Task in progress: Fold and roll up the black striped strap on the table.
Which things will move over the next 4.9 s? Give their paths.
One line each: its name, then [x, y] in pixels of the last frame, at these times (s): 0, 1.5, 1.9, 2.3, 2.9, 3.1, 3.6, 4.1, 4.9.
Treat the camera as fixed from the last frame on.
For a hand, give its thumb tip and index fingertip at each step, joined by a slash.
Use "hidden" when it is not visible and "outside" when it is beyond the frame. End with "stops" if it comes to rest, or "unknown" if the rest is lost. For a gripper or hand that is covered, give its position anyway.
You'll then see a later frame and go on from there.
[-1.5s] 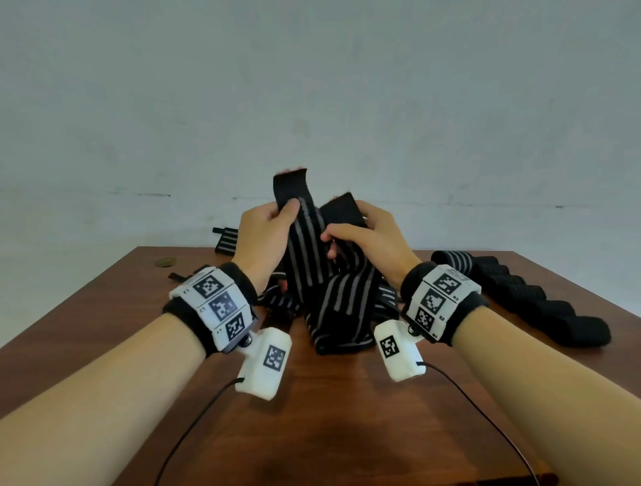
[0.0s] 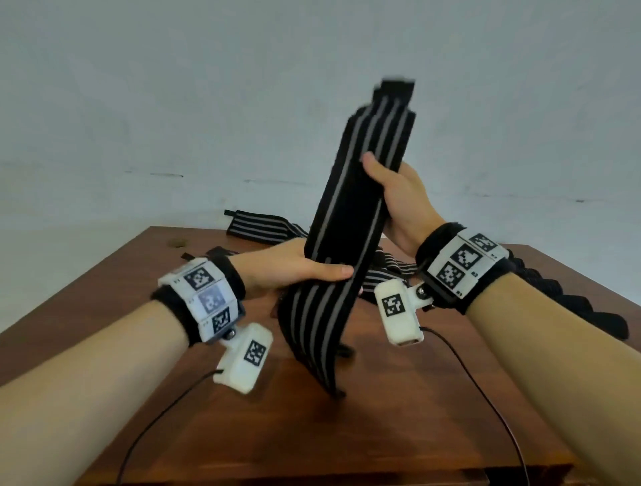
black strap with grey stripes (doubled): [346, 225] [339, 304] [325, 324] [333, 356] [328, 373] [330, 375] [334, 362] [333, 361] [330, 357]
left hand: [352, 271]/[356, 272] [341, 201]/[320, 198] [328, 216]/[353, 248] [326, 252]/[344, 255] [306, 247]/[321, 255] [299, 248]/[314, 254] [306, 250]/[316, 244] [307, 251]/[317, 247] [314, 248]/[324, 243]
right hand: [365, 160]/[352, 160] [293, 259]/[295, 243] [336, 217]/[337, 229] [327, 251]/[324, 242] [327, 269]/[323, 257] [337, 266]/[327, 253] [364, 249]/[355, 231] [354, 252]/[332, 235] [332, 248]/[336, 237]

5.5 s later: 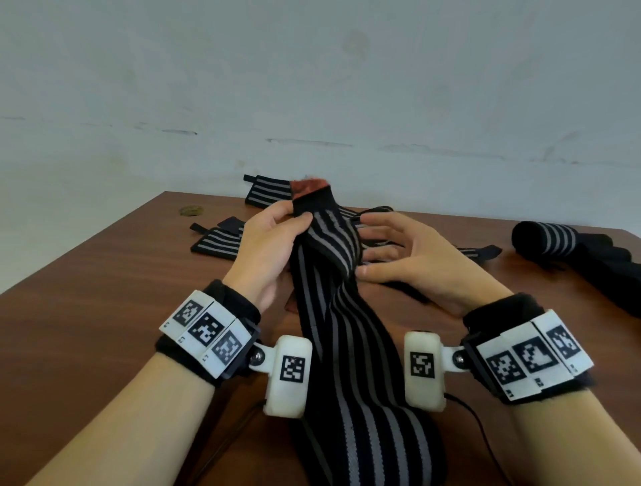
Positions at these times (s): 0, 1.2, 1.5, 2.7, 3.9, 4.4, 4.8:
black strap with grey stripes (doubled): [356, 371] [357, 373] [356, 372] [356, 373] [362, 319] [339, 229] [344, 231]
left hand: [308, 215]/[317, 205] [352, 234]/[375, 231] [374, 254]/[381, 237] [371, 289]/[385, 262] [356, 286]/[364, 284] [309, 207]/[282, 167] [328, 199]/[314, 175]
right hand: [358, 271]/[357, 223] [376, 217]/[380, 215] [378, 215]/[382, 216] [395, 214]/[395, 206] [382, 233]/[372, 227] [369, 220]/[333, 234] [356, 237]/[344, 219]

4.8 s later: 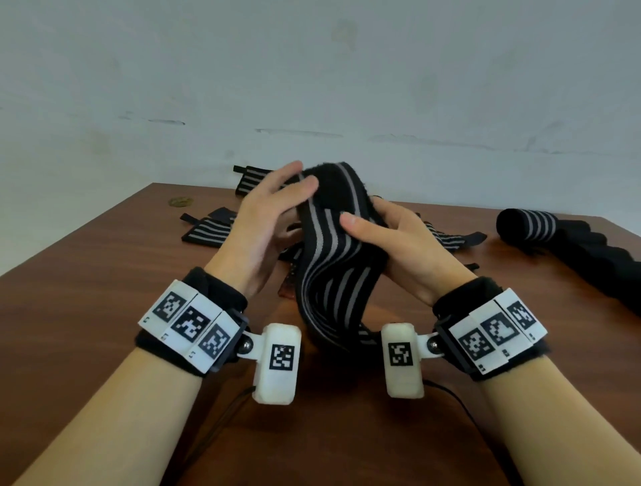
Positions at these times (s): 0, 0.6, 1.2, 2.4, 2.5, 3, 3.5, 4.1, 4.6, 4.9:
black strap with grey stripes (doubled): [335, 215] [319, 198] [310, 205] [352, 294] [353, 309] [343, 363] [344, 370] [345, 366] [343, 353] [346, 346]
left hand: [319, 183]/[305, 160] [285, 192]/[264, 168] [291, 202]/[254, 170] [325, 191]/[336, 219] [320, 190]/[338, 222] [343, 265]/[358, 230] [333, 233]/[339, 230] [341, 232]/[351, 234] [339, 231]/[344, 223] [336, 240]/[347, 229]
right hand: [347, 220]/[335, 204] [350, 245]/[344, 212] [316, 254]/[311, 227] [365, 230]/[357, 205] [352, 250]/[337, 220] [364, 211]/[352, 210] [356, 241]/[349, 206] [372, 249]/[343, 226] [355, 241]/[352, 211] [357, 238]/[360, 206]

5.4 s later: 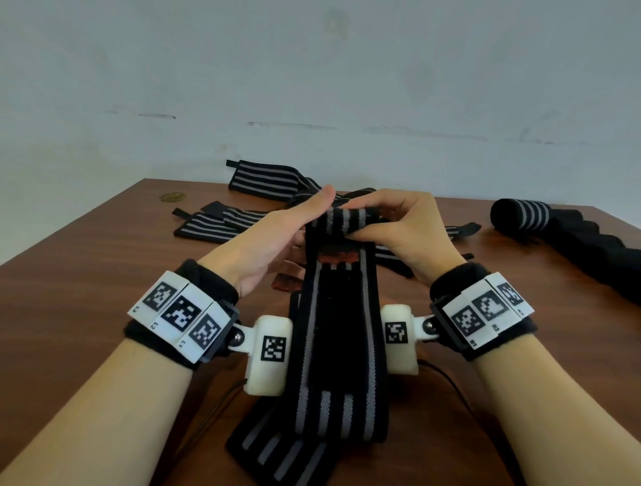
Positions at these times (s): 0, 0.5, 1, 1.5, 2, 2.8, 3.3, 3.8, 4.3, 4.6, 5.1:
black strap with grey stripes (doubled): [339, 336] [344, 314] [341, 308] [342, 298] [337, 286] [332, 284] [327, 271] [325, 256] [288, 196] [269, 189] [341, 243]
left hand: [336, 194]/[353, 225] [332, 210]/[330, 203] [333, 226]/[324, 202] [334, 198]/[351, 226] [336, 216]/[336, 211] [339, 202]/[348, 228] [324, 215]/[331, 207] [324, 189]/[340, 216] [268, 168]/[258, 157] [247, 164]/[233, 154] [336, 220]/[342, 204]
right hand: [348, 233]/[348, 209] [347, 220]/[337, 198] [341, 231]/[341, 199] [347, 244]/[343, 204] [343, 217]/[335, 210] [346, 248]/[345, 204] [334, 218]/[324, 215] [335, 227]/[340, 199] [319, 252]/[313, 233] [319, 260]/[310, 246] [346, 207]/[335, 202]

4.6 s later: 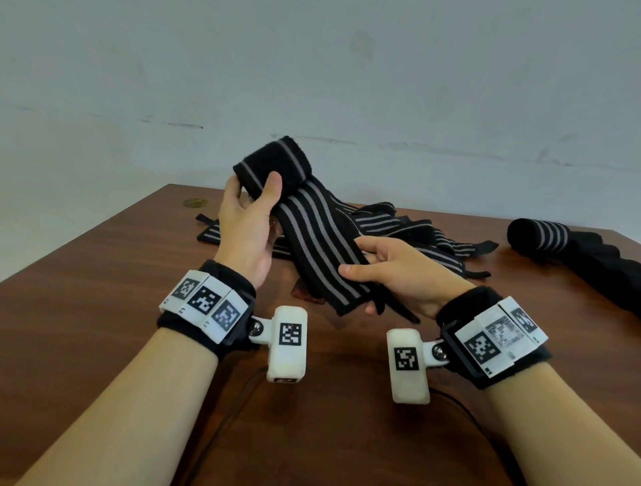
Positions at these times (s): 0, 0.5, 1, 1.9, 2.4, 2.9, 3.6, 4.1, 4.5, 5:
black strap with grey stripes (doubled): [295, 200] [368, 256] [366, 258] [360, 249] [365, 238] [352, 243] [356, 238] [359, 232] [360, 227] [439, 213]
left hand: [276, 176]/[263, 166] [359, 233]/[366, 218] [358, 225]/[359, 222] [353, 229]/[345, 212] [351, 214]/[365, 237] [337, 215]/[351, 230] [348, 236]/[350, 227] [349, 238]/[342, 224] [347, 226]/[346, 223] [390, 216]/[367, 216]
right hand: [341, 271]/[331, 256] [371, 221]/[358, 215] [364, 244]/[362, 215] [368, 220]/[354, 225] [366, 245]/[376, 205] [367, 253]/[361, 213] [365, 241]/[359, 224] [362, 241]/[375, 215] [363, 230]/[380, 215] [420, 204]/[416, 215]

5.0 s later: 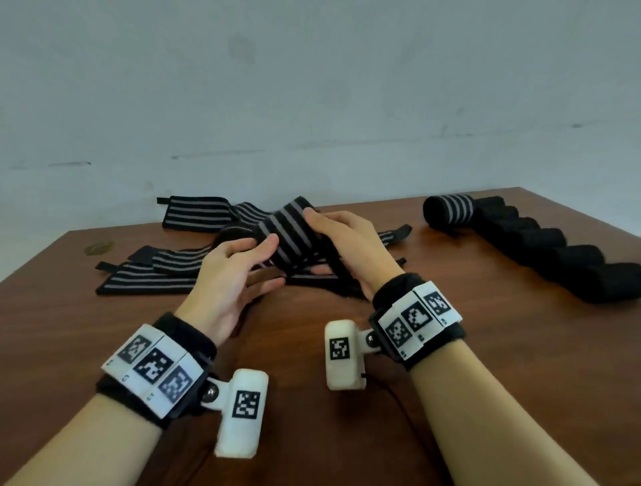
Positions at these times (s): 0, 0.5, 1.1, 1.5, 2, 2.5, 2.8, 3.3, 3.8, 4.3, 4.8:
black strap with grey stripes (doubled): [292, 235] [467, 211] [484, 219] [480, 224] [477, 226] [456, 228] stops
black strap with grey stripes: [235, 238] [235, 238] [235, 238] [235, 238] [235, 238] [235, 238] [251, 245] [222, 207] [249, 242] [276, 262] [301, 312]
left hand: [278, 233]/[265, 233] [445, 210]/[432, 216] [464, 218]/[438, 212] [465, 226]/[436, 216] [425, 185]/[423, 200] [232, 173]/[253, 207] [175, 208]/[194, 240] [204, 193]/[221, 228] [143, 215]/[147, 224] [145, 257]/[75, 236] [156, 257]/[155, 254]
right hand: [309, 214]/[314, 222] [469, 199]/[470, 213] [479, 214]/[478, 202] [487, 210]/[476, 208] [464, 217]/[453, 204] [316, 287]/[315, 238] [314, 258]/[300, 235] [263, 237]/[247, 235] [310, 236]/[337, 256] [343, 259]/[383, 266] [350, 293]/[366, 284]

